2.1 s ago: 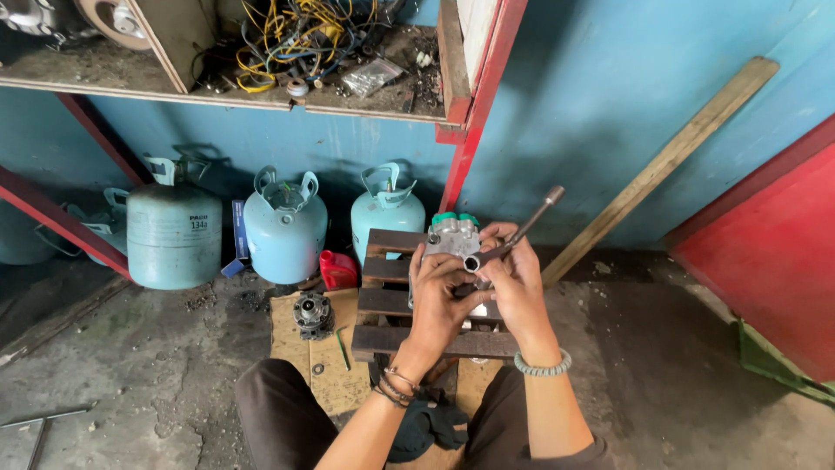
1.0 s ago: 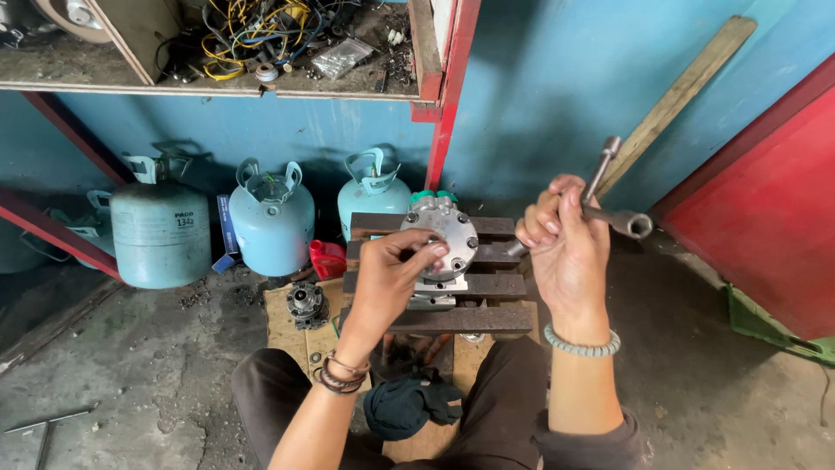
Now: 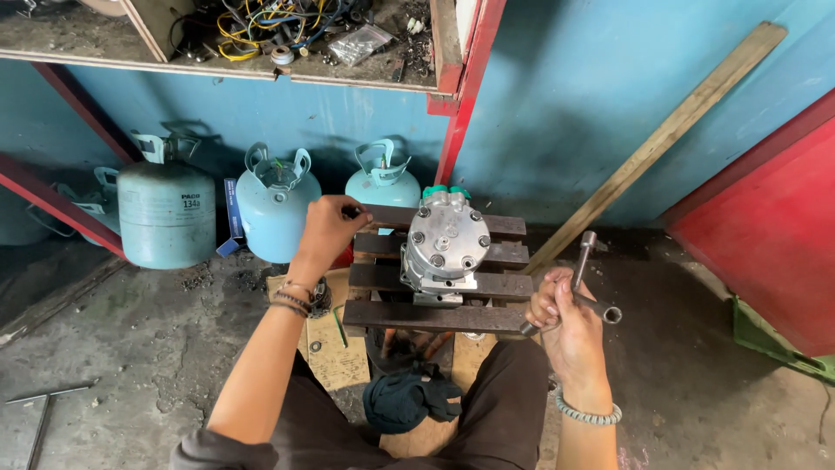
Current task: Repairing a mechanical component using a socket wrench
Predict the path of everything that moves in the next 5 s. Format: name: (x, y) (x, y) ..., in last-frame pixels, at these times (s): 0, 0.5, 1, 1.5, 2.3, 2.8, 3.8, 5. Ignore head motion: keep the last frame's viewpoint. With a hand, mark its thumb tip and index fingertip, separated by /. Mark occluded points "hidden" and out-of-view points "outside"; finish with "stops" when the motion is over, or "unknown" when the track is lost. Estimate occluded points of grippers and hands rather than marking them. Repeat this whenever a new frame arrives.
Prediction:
Y-shaped metal socket wrench: (574, 294) (563, 297) (558, 299) (553, 248) (458, 230) (452, 229) (457, 231) (434, 228)
small dark metal bolt: (352, 211) (366, 202) (371, 201) stops
left hand: (365, 216)/(365, 212) (375, 212)/(374, 202) (375, 215)/(372, 201) (391, 220)/(384, 228) (441, 265)/(434, 255) (447, 266)/(434, 264) (443, 262)/(443, 258) (446, 257)/(451, 246)
right hand: (565, 279)/(551, 275) (551, 288)/(539, 289) (544, 289)/(533, 289) (537, 238)/(523, 228) (430, 231)/(450, 225) (428, 215)/(443, 234) (438, 242)/(455, 253) (416, 210)/(464, 233)

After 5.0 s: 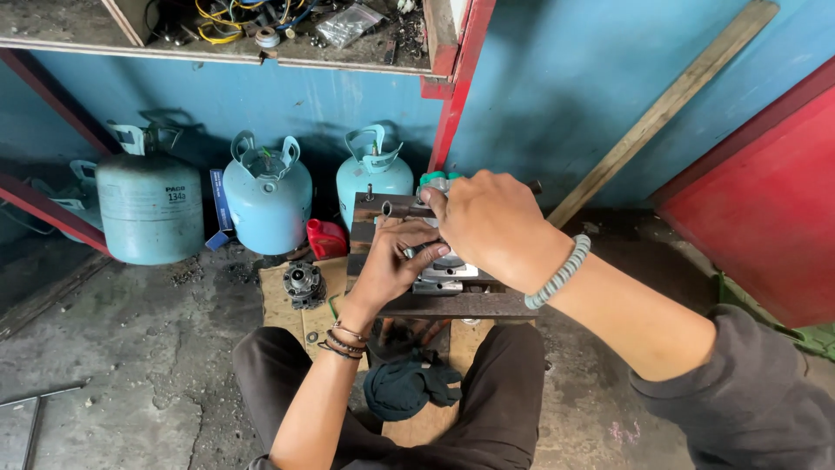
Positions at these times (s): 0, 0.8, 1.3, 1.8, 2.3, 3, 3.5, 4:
Y-shaped metal socket wrench: (433, 213) (458, 227) (453, 211) (447, 225) (457, 218) (448, 226) (450, 220) (444, 209)
right hand: (414, 195)/(463, 218) (438, 216)/(452, 204) (447, 231)/(447, 165) (452, 233)/(456, 221) (476, 215)/(439, 198) (460, 227)/(444, 207) (454, 204)/(456, 186) (451, 234)/(453, 206)

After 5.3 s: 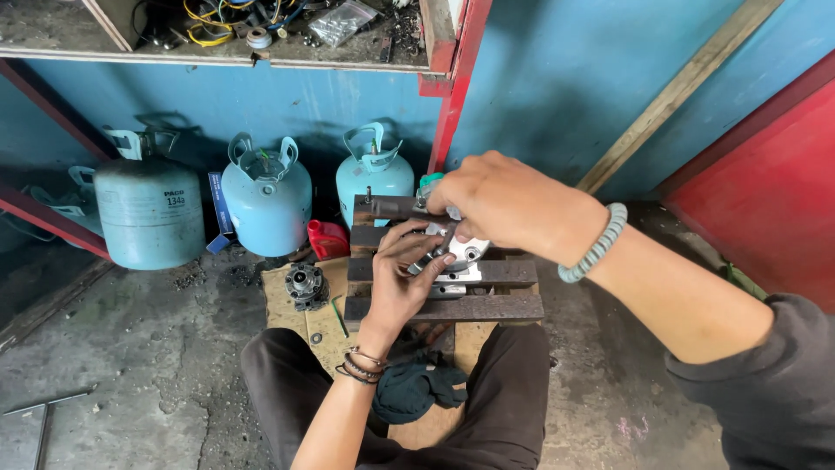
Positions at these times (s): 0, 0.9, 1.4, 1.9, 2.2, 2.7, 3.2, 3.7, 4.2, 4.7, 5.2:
Y-shaped metal socket wrench: (441, 215) (451, 220) (455, 237) (451, 218) (455, 234) (457, 221) (446, 228) (460, 223) (455, 216) (452, 228) (460, 218)
left hand: (454, 254)/(446, 241) (456, 256)/(445, 243) (453, 257)/(443, 241) (458, 257)/(446, 241) (454, 254)/(446, 241) (457, 255)/(447, 235) (458, 257)/(444, 237) (451, 249)/(452, 235) (455, 254)/(450, 237) (438, 247)/(449, 237) (445, 247)/(452, 238)
right hand: (457, 238)/(448, 212) (452, 237)/(471, 216) (435, 222)/(440, 232) (463, 241)/(473, 215) (442, 216)/(456, 228) (433, 221)/(476, 195) (456, 234)/(465, 223) (470, 231)/(459, 227) (461, 238)/(478, 212) (448, 224)/(450, 227) (425, 207)/(497, 216)

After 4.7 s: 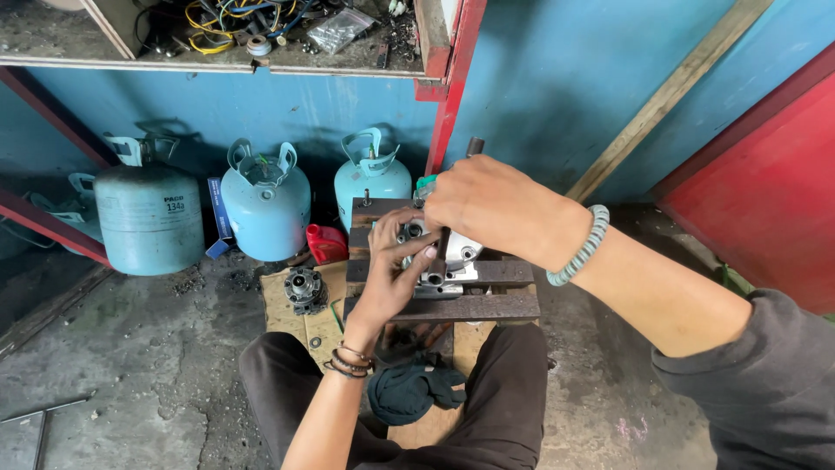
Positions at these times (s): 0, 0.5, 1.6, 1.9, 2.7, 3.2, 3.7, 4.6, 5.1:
right hand: (442, 223)/(444, 226) (421, 207)/(490, 216) (443, 241)/(471, 222) (459, 227)/(463, 217) (458, 233)/(443, 208) (462, 215)/(436, 215) (456, 234)/(442, 205) (448, 239)/(445, 213) (459, 210)/(442, 222)

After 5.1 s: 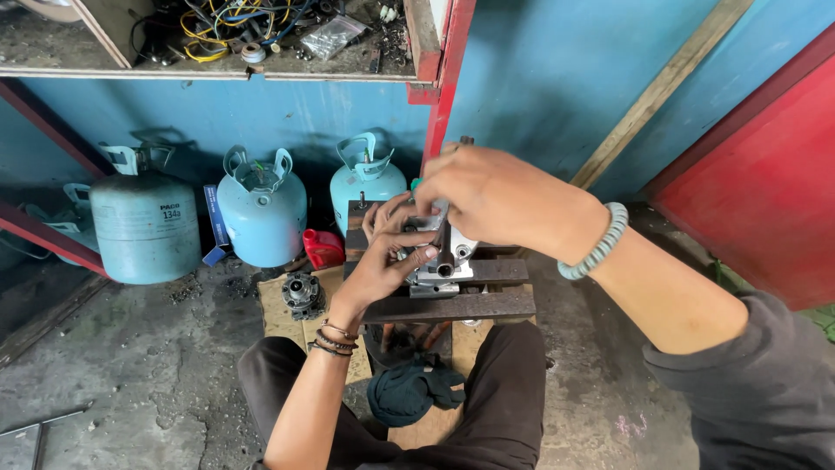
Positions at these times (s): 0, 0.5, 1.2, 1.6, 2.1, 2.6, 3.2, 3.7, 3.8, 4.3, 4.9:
right hand: (453, 208)/(436, 219) (448, 225)/(436, 214) (421, 214)/(477, 213) (454, 228)/(442, 219) (425, 217)/(484, 211) (442, 222)/(436, 220) (422, 222)/(475, 221) (448, 224)/(452, 223) (438, 221)/(445, 227) (422, 213)/(473, 213) (447, 223)/(453, 223)

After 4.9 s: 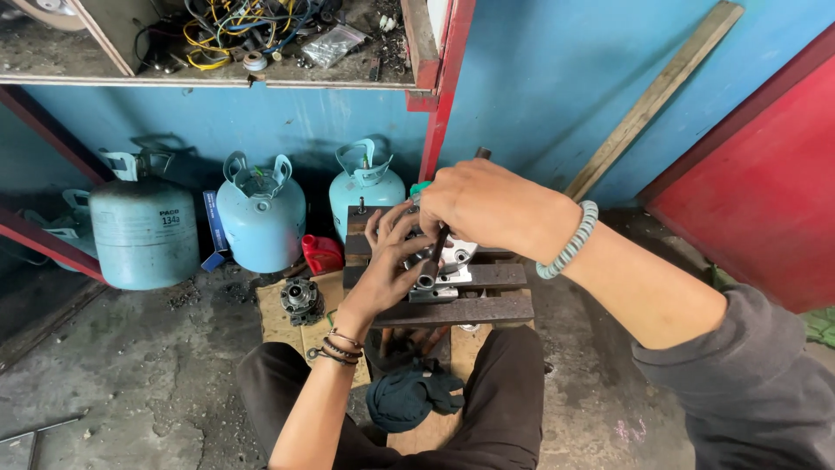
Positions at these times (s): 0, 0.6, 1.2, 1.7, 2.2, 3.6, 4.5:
right hand: (447, 227)/(452, 227) (411, 213)/(474, 222) (432, 230)/(424, 233) (421, 223)/(474, 220) (444, 228)/(447, 222) (426, 231)/(482, 211) (425, 211)/(458, 179)

